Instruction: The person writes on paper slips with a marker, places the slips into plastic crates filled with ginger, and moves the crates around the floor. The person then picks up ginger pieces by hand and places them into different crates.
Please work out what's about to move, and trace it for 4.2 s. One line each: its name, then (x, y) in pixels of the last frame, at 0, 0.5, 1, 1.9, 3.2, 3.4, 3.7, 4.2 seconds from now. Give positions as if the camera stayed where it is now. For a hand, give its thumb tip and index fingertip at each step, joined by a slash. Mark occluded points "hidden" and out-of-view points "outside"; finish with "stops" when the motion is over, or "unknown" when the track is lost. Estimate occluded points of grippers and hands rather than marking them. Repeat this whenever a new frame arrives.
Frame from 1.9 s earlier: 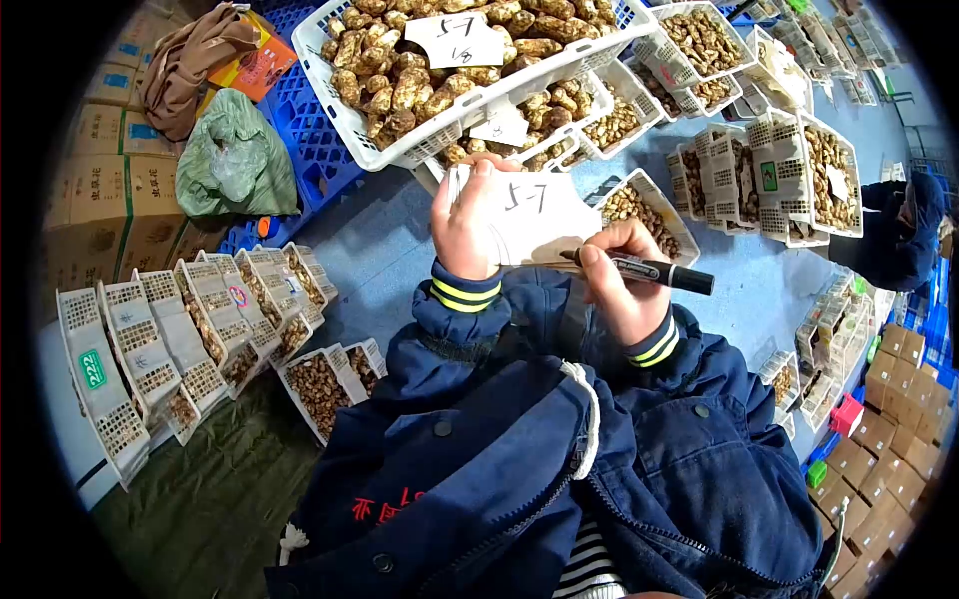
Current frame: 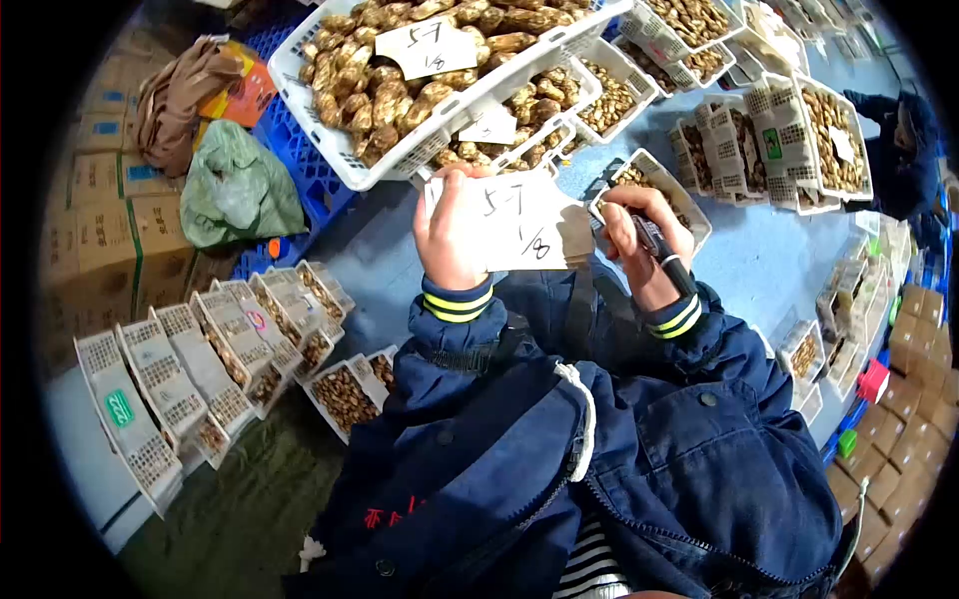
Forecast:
black marker pen: (656, 249) (670, 231) (720, 186) (559, 153) (647, 163) (650, 174) stops
paper slip marked 5-7 1/8: (517, 223) (589, 198) (648, 173) (540, 148) hidden hidden hidden hidden
paper slip marked 5-7 1/8: hidden hidden (625, 201) (531, 225) (562, 149) stops
left hand: (460, 176)/(469, 168) (546, 151)/(552, 155) (587, 144)/(594, 148) (496, 186)/(505, 193) (536, 81)/(558, 91) (542, 80)/(567, 93) (544, 79)/(571, 93) (536, 82)/(562, 92)
right hand: (602, 213)/(605, 200) (649, 211)/(654, 197) (698, 165)/(700, 163) (559, 146)/(557, 136) (600, 133)/(606, 132) (601, 139)/(610, 140) stops

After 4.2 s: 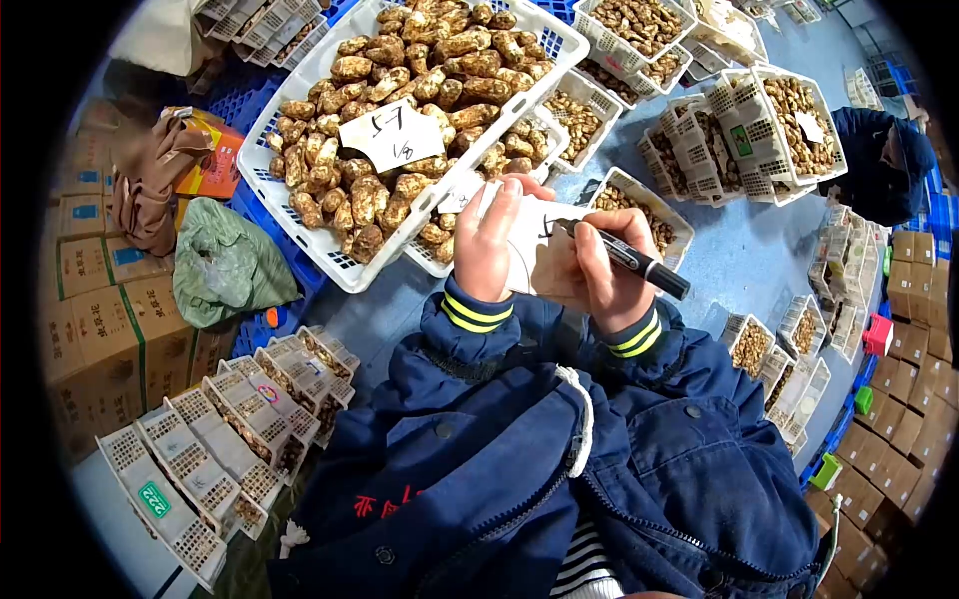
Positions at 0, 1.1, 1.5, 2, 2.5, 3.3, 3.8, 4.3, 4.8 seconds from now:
black marker pen: (626, 258) (667, 271) (647, 290) (653, 287) (649, 286) (709, 271) (607, 211) (532, 169) (541, 158)
paper slip marked 5-7 1/8: (542, 247) (558, 236) (558, 235) (557, 235) (551, 236) (657, 230) (586, 190) hidden hidden
paper slip marked 5-7 1/8: hidden hidden hidden hidden hidden (596, 267) (586, 279) (546, 239) (548, 245)
left hand: (509, 178)/(535, 183) (516, 172)/(538, 176) (517, 172)/(538, 174) (512, 172)/(536, 174) (512, 173)/(534, 179) (581, 220)/(581, 226) (569, 241)/(572, 245) (531, 218)/(536, 220) (530, 221)/(535, 221)
right hand: (580, 231)/(589, 228) (629, 245)/(627, 250) (604, 268)/(611, 268) (613, 261)/(617, 260) (609, 263)/(608, 260) (690, 246)/(692, 244) (606, 202)/(607, 194) (528, 165)/(529, 158) (535, 153)/(539, 144)

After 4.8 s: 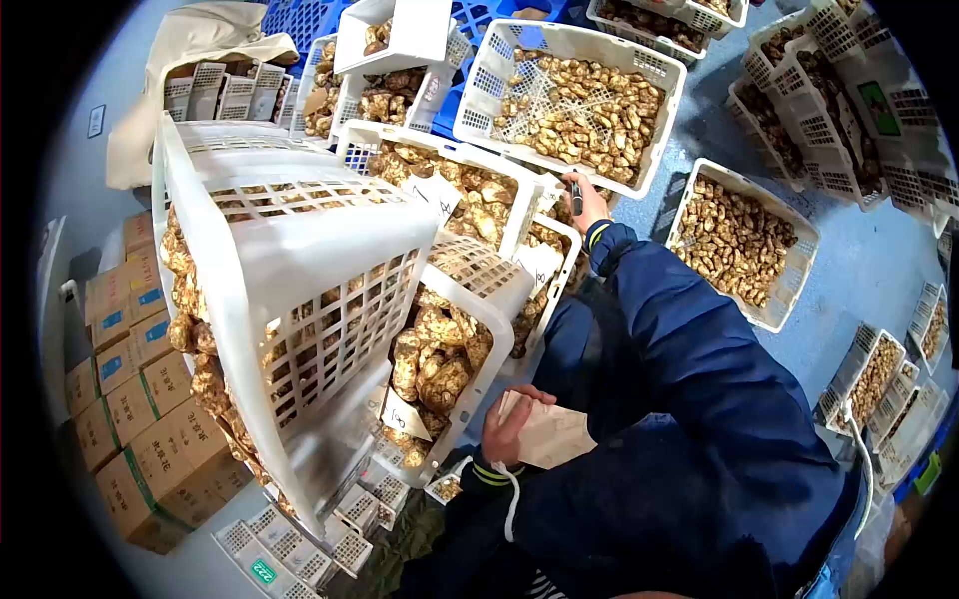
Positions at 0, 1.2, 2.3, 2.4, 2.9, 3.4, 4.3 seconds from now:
black marker pen: (575, 198) (556, 198) outside outside outside outside outside
paper slip marked 5-7 1/8: (551, 433) (550, 405) outside outside outside outside outside
left hand: (524, 394)/(536, 389) (528, 369)/(538, 367) outside outside outside outside outside
right hand: (565, 191)/(567, 175) (557, 195)/(547, 177) outside outside outside outside outside

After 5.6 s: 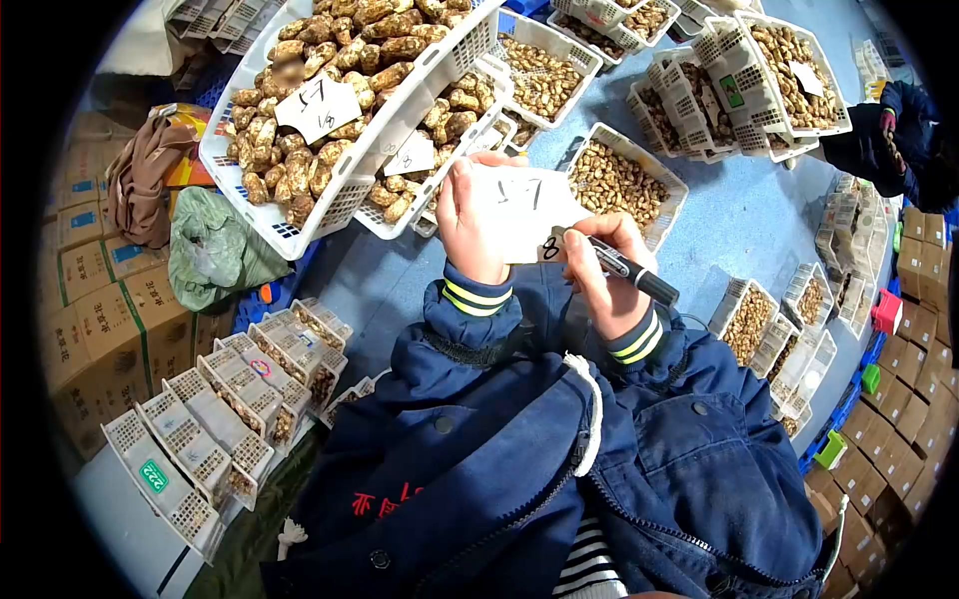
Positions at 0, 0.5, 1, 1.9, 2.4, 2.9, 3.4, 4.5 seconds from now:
black marker pen: (620, 267) (632, 272) (662, 250) (626, 199) (650, 225) (622, 248) (541, 207) (544, 184)
paper slip marked 5-7 1/8: (524, 214) (536, 216) (597, 205) (568, 157) (581, 180) (558, 223) (524, 186) (503, 162)
paper slip marked B: hidden hidden hidden hidden (573, 227) (561, 268) (475, 264) (490, 255)
left hand: (456, 158)/(498, 155) (467, 160)/(505, 156) (540, 166)/(555, 161) (520, 120)/(532, 123) (544, 151)/(553, 150) (548, 242)/(545, 227) (474, 251)/(475, 244) (482, 235)/(483, 227)
right hand: (570, 235)/(581, 234) (582, 248)/(584, 245) (636, 221)/(638, 214) (609, 184)/(617, 163) (637, 195)/(637, 191) (598, 225)/(603, 221) (544, 194)/(545, 192) (531, 171)/(530, 172)

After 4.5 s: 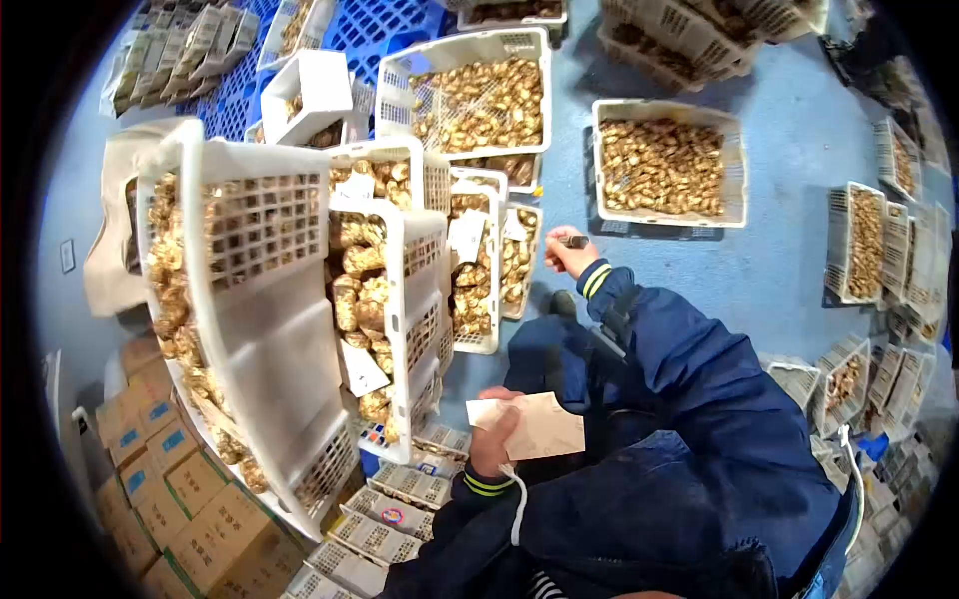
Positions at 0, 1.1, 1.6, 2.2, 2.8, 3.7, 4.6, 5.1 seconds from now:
paper slip marked B: (532, 425) (902, 422) hidden hidden hidden hidden hidden hidden
left hand: (510, 405)/(508, 388) (882, 391)/(889, 356) (875, 84)/(907, 137) unknown
right hand: (546, 235)/(547, 234) (951, 291)/(932, 280) unknown

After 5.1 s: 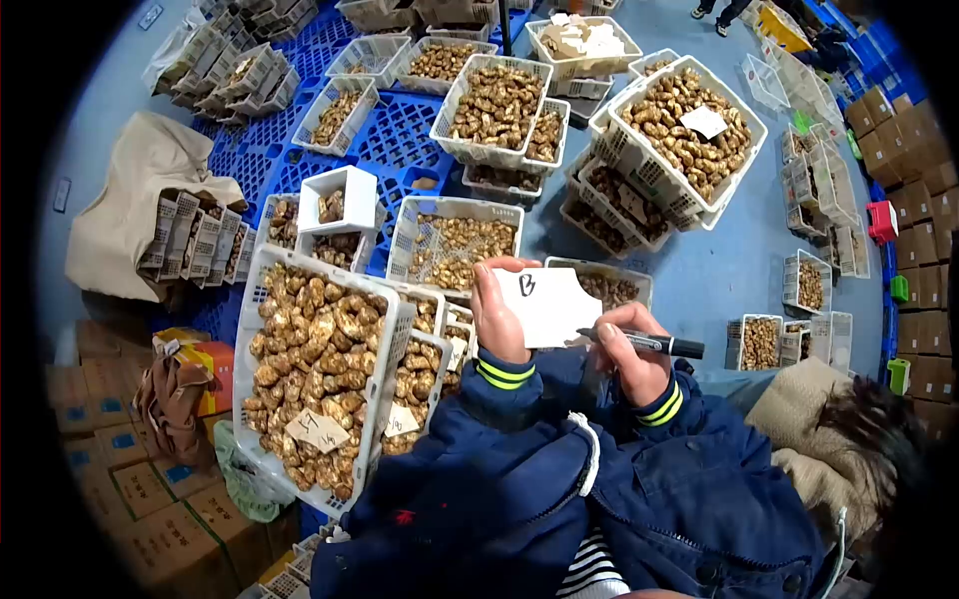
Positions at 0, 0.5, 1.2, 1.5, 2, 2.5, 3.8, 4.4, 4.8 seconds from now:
black marker pen: (644, 341) (721, 297) (675, 296) (667, 310) (673, 315) (660, 311) (622, 203) (508, 142) (603, 168)
paper slip marked B: (547, 307) (551, 265) (570, 271) (569, 276) (567, 280) (566, 281) (560, 233) (495, 103) (495, 103)
left hand: (473, 263)/(513, 262) (553, 198)/(588, 208) (530, 199)/(568, 205) (527, 214)/(568, 217) (525, 218)/(564, 223) (518, 222)/(559, 227) (499, 243)/(516, 246) (440, 231)/(455, 235) (530, 194)/(551, 214)
right hand: (604, 326)/(603, 329) (694, 274)/(686, 271) (636, 279)/(637, 277) (626, 294)/(630, 286) (633, 296)/(637, 296) (615, 291)/(616, 289) (601, 204)/(600, 194) (490, 139)/(492, 139) (579, 158)/(573, 164)

